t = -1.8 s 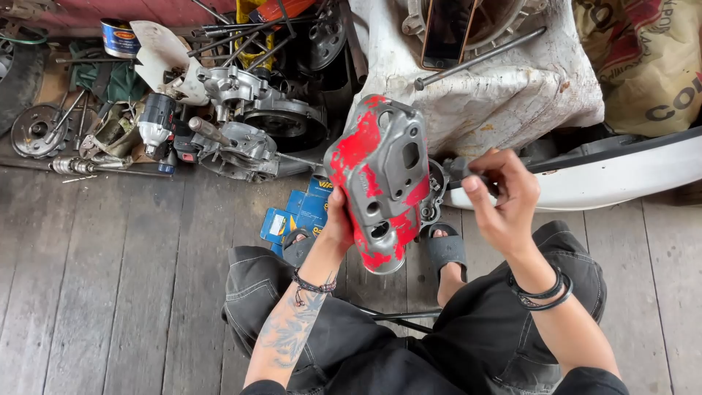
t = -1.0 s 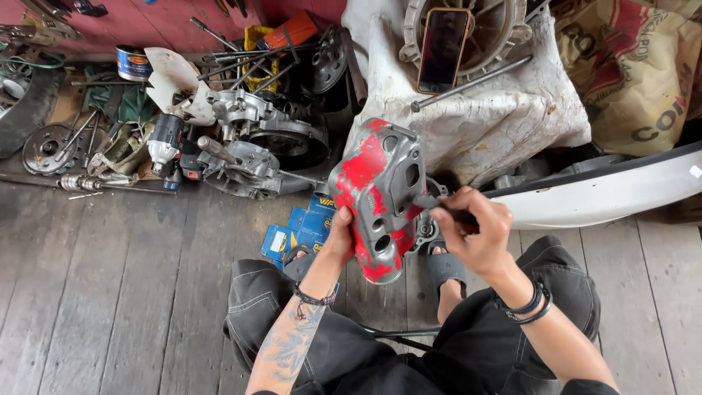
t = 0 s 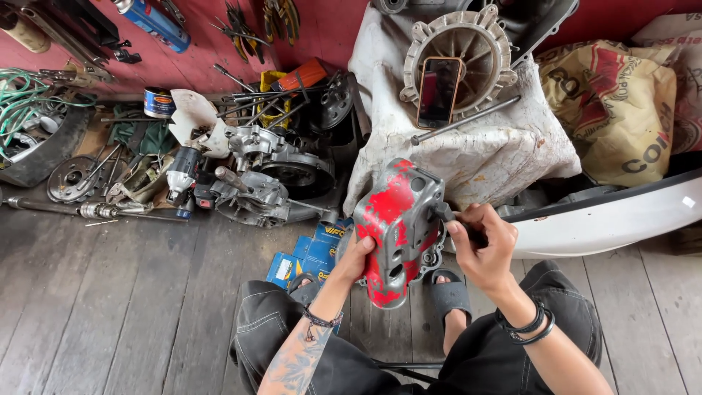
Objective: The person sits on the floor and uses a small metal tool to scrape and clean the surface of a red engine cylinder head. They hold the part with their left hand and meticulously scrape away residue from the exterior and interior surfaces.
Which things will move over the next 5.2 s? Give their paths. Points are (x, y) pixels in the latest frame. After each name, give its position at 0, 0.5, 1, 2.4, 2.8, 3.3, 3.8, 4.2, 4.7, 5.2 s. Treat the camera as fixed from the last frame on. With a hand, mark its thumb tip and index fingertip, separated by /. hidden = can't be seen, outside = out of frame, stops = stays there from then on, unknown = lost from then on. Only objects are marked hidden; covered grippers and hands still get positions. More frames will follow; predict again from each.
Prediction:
red and silver cylinder head cover: (397, 228) (397, 228) (394, 229) (387, 227) (386, 224) (387, 225) (383, 218) (380, 219) (373, 220) (374, 221)
small metal scraper tool: (456, 219) (454, 225) (446, 225) (442, 225) (432, 232) (445, 221) (438, 220) (434, 217) (427, 220) (432, 215)
left hand: (384, 239)/(385, 208) (378, 230)/(376, 201) (379, 221)/(376, 202) (375, 220)/(371, 197) (375, 217)/(373, 196) (377, 223)/(373, 201) (372, 211)/(368, 192) (368, 214)/(365, 194) (358, 213)/(368, 202) (358, 213)/(371, 205)
right hand: (452, 220)/(459, 226) (446, 223)/(453, 221) (438, 223)/(440, 222) (434, 226)/(441, 230) (426, 234)/(433, 237) (440, 219)/(445, 221) (425, 219)/(433, 222) (424, 214)/(430, 218) (419, 222)/(425, 223) (426, 213)/(430, 217)

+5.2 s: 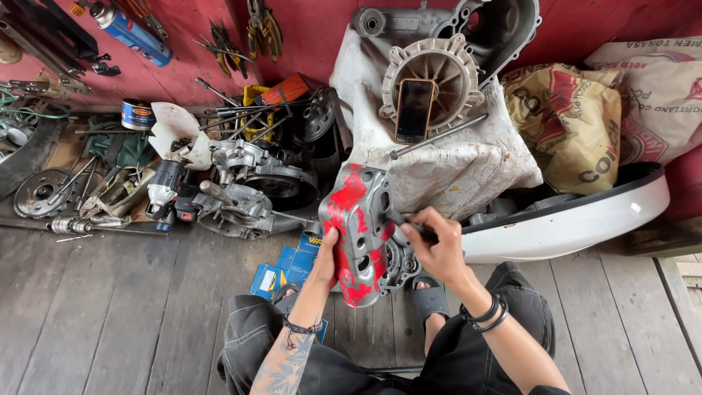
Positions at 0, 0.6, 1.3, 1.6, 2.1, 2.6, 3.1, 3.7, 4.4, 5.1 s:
small metal scraper tool: (409, 226) (400, 237) (417, 227) (413, 226) (401, 235) (398, 243) (412, 234) (397, 244) (408, 232) (405, 228)
left hand: (342, 224)/(354, 217) (332, 220)/(350, 213) (357, 235)/(348, 208) (353, 234)/(344, 212) (349, 232)/(345, 215) (347, 233)/(347, 216) (360, 241)/(350, 216) (350, 232)/(343, 208) (356, 252)/(346, 209) (339, 238)/(351, 226)
right hand: (404, 224)/(408, 227) (395, 238)/(401, 240) (409, 227)/(411, 226) (409, 228)/(409, 227) (395, 239)/(399, 239) (395, 246)/(398, 248) (410, 237)/(411, 241) (396, 246)/(400, 250) (410, 238)/(407, 243) (404, 231)/(409, 236)

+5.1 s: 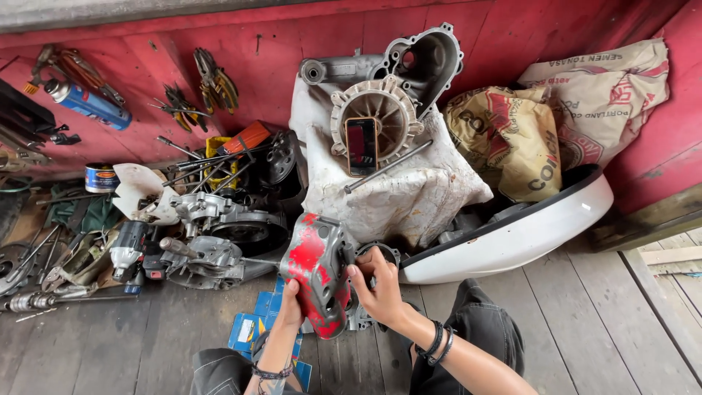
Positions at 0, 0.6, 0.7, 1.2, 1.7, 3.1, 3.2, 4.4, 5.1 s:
red and silver cylinder head cover: (319, 273) (307, 267) (306, 266) (305, 261) (309, 263) (314, 257) (311, 258) (311, 264) (316, 260)
small metal scraper tool: (354, 263) (340, 271) (340, 268) (339, 274) (339, 274) (339, 258) (337, 258) (336, 252) (354, 248)
left hand: (299, 280)/(314, 266) (277, 268)/(300, 250) (270, 269)/(298, 250) (268, 264)/(302, 247) (279, 260)/(312, 248) (290, 263)/(315, 251) (287, 264)/(310, 247) (272, 250)/(301, 246) (279, 243)/(307, 235)
right hand: (353, 267)/(360, 271) (340, 276)/(344, 275) (340, 272)/(346, 270) (337, 280)/(343, 277) (337, 278)/(343, 278) (339, 261)/(345, 263) (339, 263)/(344, 265) (334, 255)/(334, 246) (342, 247)/(347, 244)

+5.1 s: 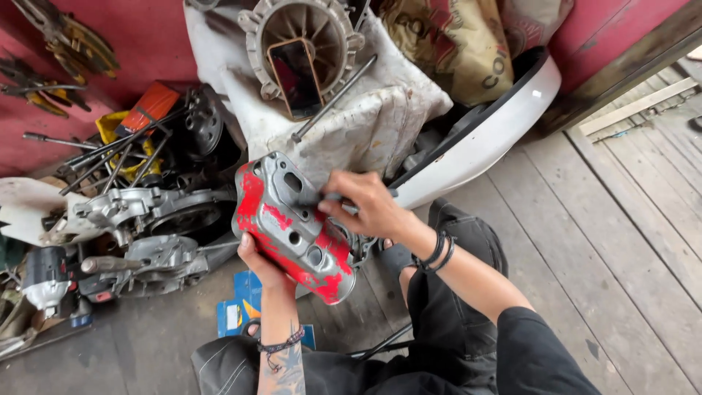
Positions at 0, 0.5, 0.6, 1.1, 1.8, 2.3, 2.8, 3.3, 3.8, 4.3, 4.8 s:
red and silver cylinder head cover: (292, 227) (302, 225) (297, 229) (299, 223) (279, 237) (295, 245) (307, 245) (301, 246) (274, 245) (283, 244) (280, 242)
small metal scraper tool: (335, 201) (339, 191) (335, 202) (336, 183) (321, 171) (333, 174) (342, 170) (340, 173) (328, 190) (328, 195) (330, 185)
left hand: (241, 222)/(272, 201) (266, 203)/(295, 196) (257, 199)/(290, 189) (251, 216)/(282, 203) (250, 215)/(267, 211) (250, 216)/(293, 214) (271, 221)/(299, 226) (262, 218)/(298, 219) (216, 222)/(261, 214) (228, 209)/(271, 210) (231, 222)/(263, 215)
right hand: (321, 204)/(324, 199) (331, 195)/(338, 191) (328, 207)/(333, 203) (335, 174)/(334, 182) (301, 209)/(308, 179) (315, 212)/(324, 176) (322, 213)/(336, 175) (318, 216)/(331, 179) (307, 234)/(318, 198) (323, 219)/(327, 191) (313, 221)/(325, 187)

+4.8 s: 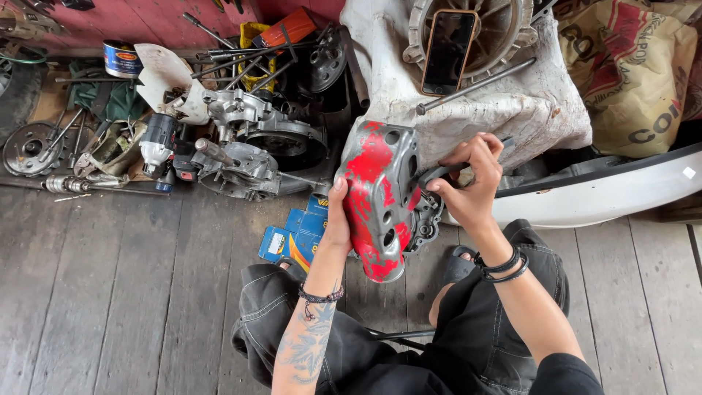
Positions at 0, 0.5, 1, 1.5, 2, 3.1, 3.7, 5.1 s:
red and silver cylinder head cover: (378, 199) (380, 198) (385, 201) (388, 203) (392, 208) (387, 203) (377, 197) (381, 193)
small metal scraper tool: (455, 167) (442, 184) (454, 175) (456, 179) (460, 181) (450, 184) (444, 182) (479, 150)
left hand: (354, 159)/(368, 167) (354, 163)/(368, 169) (378, 168)/(379, 173) (381, 171)/(383, 171) (382, 178)/(386, 182) (360, 155)/(392, 167) (366, 162)/(361, 159) (371, 168)/(365, 164)
right hand: (425, 192)/(444, 166) (407, 224)/(428, 192) (423, 207)/(443, 178) (423, 214)/(444, 182) (430, 211)/(449, 181) (425, 213)/(441, 185) (420, 208)/(434, 182) (435, 162)/(458, 147)

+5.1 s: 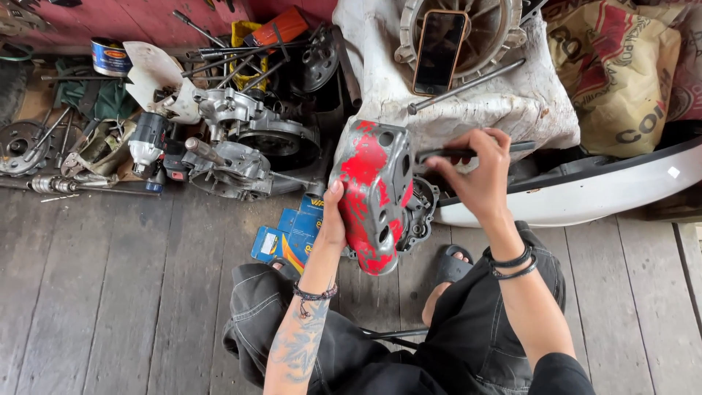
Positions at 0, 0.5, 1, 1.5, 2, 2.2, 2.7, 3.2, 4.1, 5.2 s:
red and silver cylinder head cover: (373, 194) (380, 198) (382, 198) (382, 198) (378, 198) (376, 196) (369, 196) (376, 198) (382, 202) (387, 199)
small metal scraper tool: (469, 151) (447, 156) (442, 165) (439, 169) (436, 179) (434, 183) (435, 178) (441, 173) (447, 174) (451, 167)
left hand: (362, 169)/(357, 165) (368, 169)/(367, 168) (367, 171)/(361, 162) (362, 181)/(363, 165) (358, 180)/(357, 163) (357, 177)/(352, 163) (353, 167)/(357, 166) (357, 166)/(367, 170) (355, 176)/(370, 176) (373, 186)/(366, 158)
right hand: (426, 163)/(449, 148) (446, 153)/(446, 157) (440, 162)/(441, 163) (435, 168)/(440, 167) (430, 175)/(436, 173) (425, 181)/(432, 178) (430, 178)/(438, 176) (436, 171)/(442, 171) (440, 172)/(447, 171) (447, 163)/(453, 164)

